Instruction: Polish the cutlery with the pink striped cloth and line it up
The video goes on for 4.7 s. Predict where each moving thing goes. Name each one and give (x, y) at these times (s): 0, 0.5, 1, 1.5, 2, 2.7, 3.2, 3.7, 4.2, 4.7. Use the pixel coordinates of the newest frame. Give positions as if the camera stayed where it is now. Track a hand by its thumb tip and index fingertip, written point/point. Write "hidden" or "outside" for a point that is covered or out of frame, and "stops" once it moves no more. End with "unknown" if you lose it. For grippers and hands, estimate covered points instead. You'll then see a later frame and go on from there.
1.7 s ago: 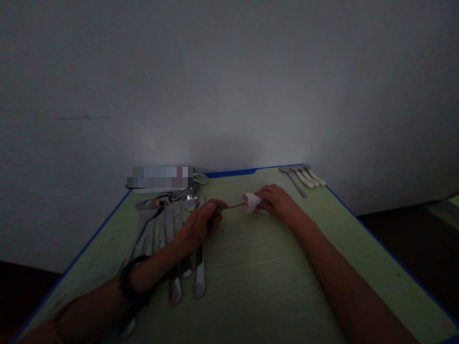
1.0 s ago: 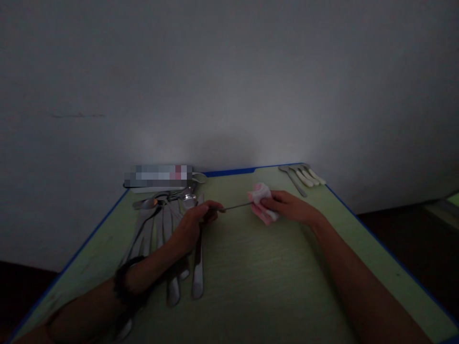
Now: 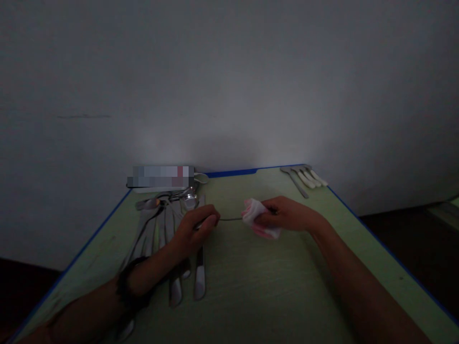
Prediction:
pink and white striped cloth: (258, 218) (237, 226) (261, 209) (264, 199) (256, 206) (254, 221) stops
small steel spoon: (232, 219) (224, 225) (232, 212) (234, 203) (226, 190) (241, 189) (282, 182) (278, 183) (284, 181) (284, 181)
left hand: (214, 217)/(214, 228) (222, 224)/(222, 230) (216, 207)/(212, 224) (210, 203)/(211, 221) (205, 197)/(207, 212) (226, 214)/(225, 195) (231, 224)/(237, 207) (232, 230)/(245, 212) stops
right hand: (259, 223)/(263, 226) (241, 231)/(246, 232) (263, 211)/(261, 214) (263, 203)/(264, 204) (256, 210)/(256, 204) (264, 193)/(258, 188) (290, 194)/(285, 184) (285, 192)/(281, 189) (288, 191)/(287, 189) (292, 189)/(293, 181)

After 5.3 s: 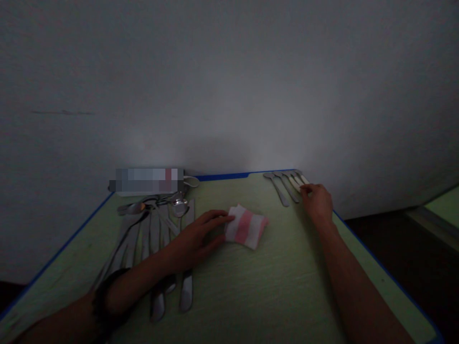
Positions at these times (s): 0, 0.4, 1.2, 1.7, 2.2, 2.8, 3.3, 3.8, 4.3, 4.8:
pink and white striped cloth: (245, 227) (245, 227) (245, 227) (234, 226) (234, 223) (235, 221) (235, 222) (235, 221) (233, 222) (244, 213)
long-handled steel spoon: (120, 242) (120, 242) (120, 242) (120, 242) (120, 242) (120, 242) (120, 242) (141, 238) (171, 234) (213, 233)
left hand: (223, 237)/(236, 220) (223, 237)/(236, 220) (220, 231)/(223, 222) (198, 217)/(197, 213) (187, 220)/(180, 218) (166, 206)/(166, 206) (145, 203)/(152, 201) unknown
right hand: (303, 189)/(301, 188) (285, 193)/(285, 192) (255, 201)/(255, 201) (235, 224)/(238, 221) (237, 218)/(237, 217) (238, 217)/(239, 218) (238, 217)/(239, 218) (238, 217)/(239, 218) (233, 216)/(237, 219) (215, 228)/(217, 234)

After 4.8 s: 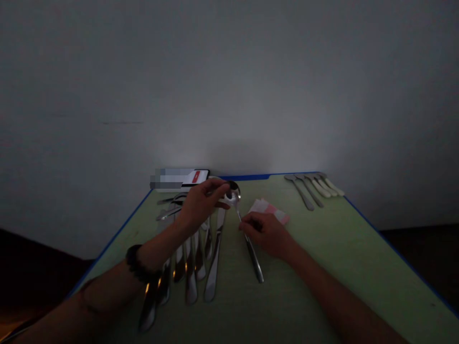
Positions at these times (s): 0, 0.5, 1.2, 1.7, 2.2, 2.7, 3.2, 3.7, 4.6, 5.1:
pink and white striped cloth: (268, 213) (268, 213) (279, 201) (296, 188) (278, 193) (270, 203) (256, 191) (253, 189) (243, 196) (252, 189)
long-handled steel spoon: (244, 229) (259, 205) (257, 204) (257, 205) (248, 196) (242, 195) (222, 186) (223, 180) (225, 187) (225, 179)
left hand: (230, 187)/(230, 188) (247, 226)/(247, 239) (240, 216)/(246, 213) (241, 217)/(243, 216) (234, 211)/(235, 211) (235, 209)/(235, 210) (230, 206)/(231, 206) (229, 203)/(231, 205) (226, 205)/(231, 208) (226, 205)/(232, 202)
right hand: (241, 225)/(242, 231) (258, 205)/(253, 212) (287, 192)/(286, 189) (318, 178)/(313, 175) (298, 188)/(295, 187) (265, 220)/(266, 202) (259, 194)/(256, 189) (251, 203)/(252, 189) (251, 214)/(244, 192) (260, 197)/(252, 188)

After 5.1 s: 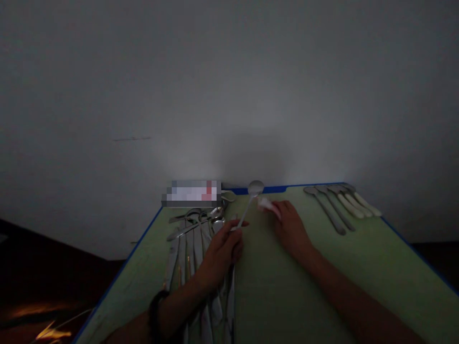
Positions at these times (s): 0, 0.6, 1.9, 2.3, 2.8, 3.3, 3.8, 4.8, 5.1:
pink and white striped cloth: (270, 207) (283, 195) (279, 212) (278, 204) (281, 208) (281, 205) (282, 207) stops
long-handled steel spoon: (244, 215) (256, 219) (264, 234) (262, 228) (263, 230) (261, 231) (264, 231) (268, 227) (266, 226)
left hand: (243, 231)/(248, 225) (247, 234)/(251, 222) (259, 251)/(264, 239) (256, 249)/(262, 232) (255, 248)/(261, 229) stops
right hand: (278, 217)/(269, 205) (292, 198)/(287, 190) (284, 208)/(283, 203) (287, 197)/(282, 199) (282, 209)/(282, 203) (288, 195)/(283, 196) (291, 195)/(283, 196) (305, 191)/(287, 198) (288, 197)/(281, 202)

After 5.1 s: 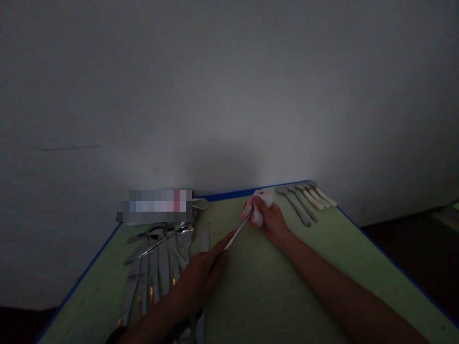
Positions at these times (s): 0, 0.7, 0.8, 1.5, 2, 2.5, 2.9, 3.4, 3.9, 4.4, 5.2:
pink and white striped cloth: (257, 207) (255, 208) (256, 208) (260, 205) (253, 208) (243, 209) (251, 198) (248, 203) (250, 206) (254, 204) (254, 206)
left hand: (228, 254)/(235, 233) (230, 257)/(235, 234) (230, 257)/(235, 234) (221, 248)/(228, 243) (230, 256)/(221, 280) (231, 259)/(238, 254) (225, 259)/(236, 263) (227, 262)/(236, 266) (231, 271)/(239, 279) (228, 255)/(234, 233) (228, 251)/(230, 231)
right hand: (259, 198)/(254, 204) (256, 199)/(251, 203) (262, 194)/(252, 199) (272, 191)/(258, 196) (262, 197)/(255, 195) (246, 218)/(242, 208) (261, 197)/(258, 190) (253, 202)/(251, 197) (252, 204)/(249, 200) (259, 196)/(254, 193) (257, 200)/(255, 197)

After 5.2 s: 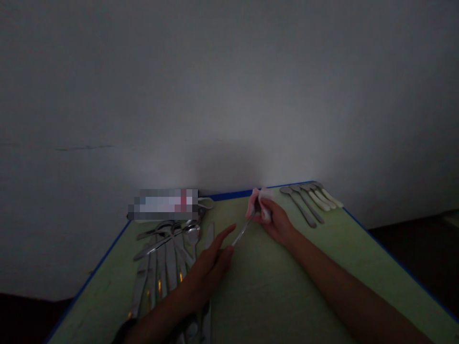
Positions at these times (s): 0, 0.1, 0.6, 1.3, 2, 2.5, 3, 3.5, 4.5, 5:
pink and white striped cloth: (258, 205) (261, 203) (258, 204) (269, 202) (260, 202) (266, 202) (262, 202) (253, 207) (259, 204) (262, 203)
long-handled steel spoon: (240, 234) (242, 229) (242, 235) (246, 227) (244, 234) (249, 231) (248, 232) (244, 235) (246, 234) (244, 237)
left hand: (233, 249)/(235, 229) (233, 249)/(236, 231) (235, 257)/(240, 235) (233, 249)/(238, 231) (235, 258)/(240, 234) (238, 260)/(244, 235) (237, 262)/(244, 238) (237, 261)/(242, 237) (237, 262)/(243, 236) (232, 267)/(240, 242)
right hand: (262, 199)/(260, 196) (267, 198)/(264, 193) (258, 202)/(255, 199) (280, 188)/(268, 187) (258, 202)/(256, 200) (276, 189)/(267, 190) (260, 198)/(259, 199) (254, 200)/(250, 203) (259, 198)/(255, 201) (262, 196)/(259, 199)

